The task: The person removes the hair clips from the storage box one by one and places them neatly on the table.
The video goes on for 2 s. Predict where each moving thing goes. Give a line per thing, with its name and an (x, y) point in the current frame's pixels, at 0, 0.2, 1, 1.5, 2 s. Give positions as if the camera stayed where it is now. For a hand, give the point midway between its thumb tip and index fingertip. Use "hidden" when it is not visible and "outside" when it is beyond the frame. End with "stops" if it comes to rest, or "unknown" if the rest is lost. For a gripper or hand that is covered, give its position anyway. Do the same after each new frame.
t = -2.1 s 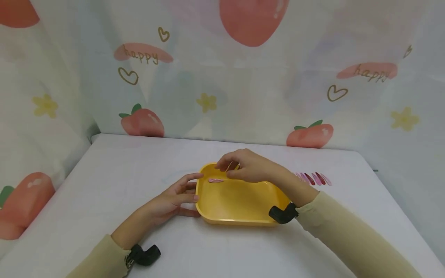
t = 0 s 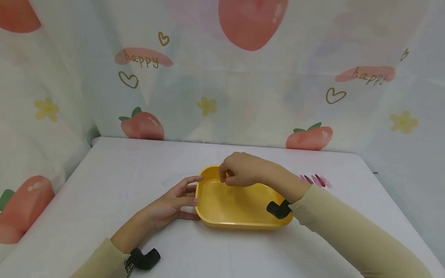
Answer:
light pink hair clip: hidden hidden (278, 170) (310, 157) (327, 164)
right hand: (233, 181) (236, 175) (286, 167) (311, 155) (332, 159)

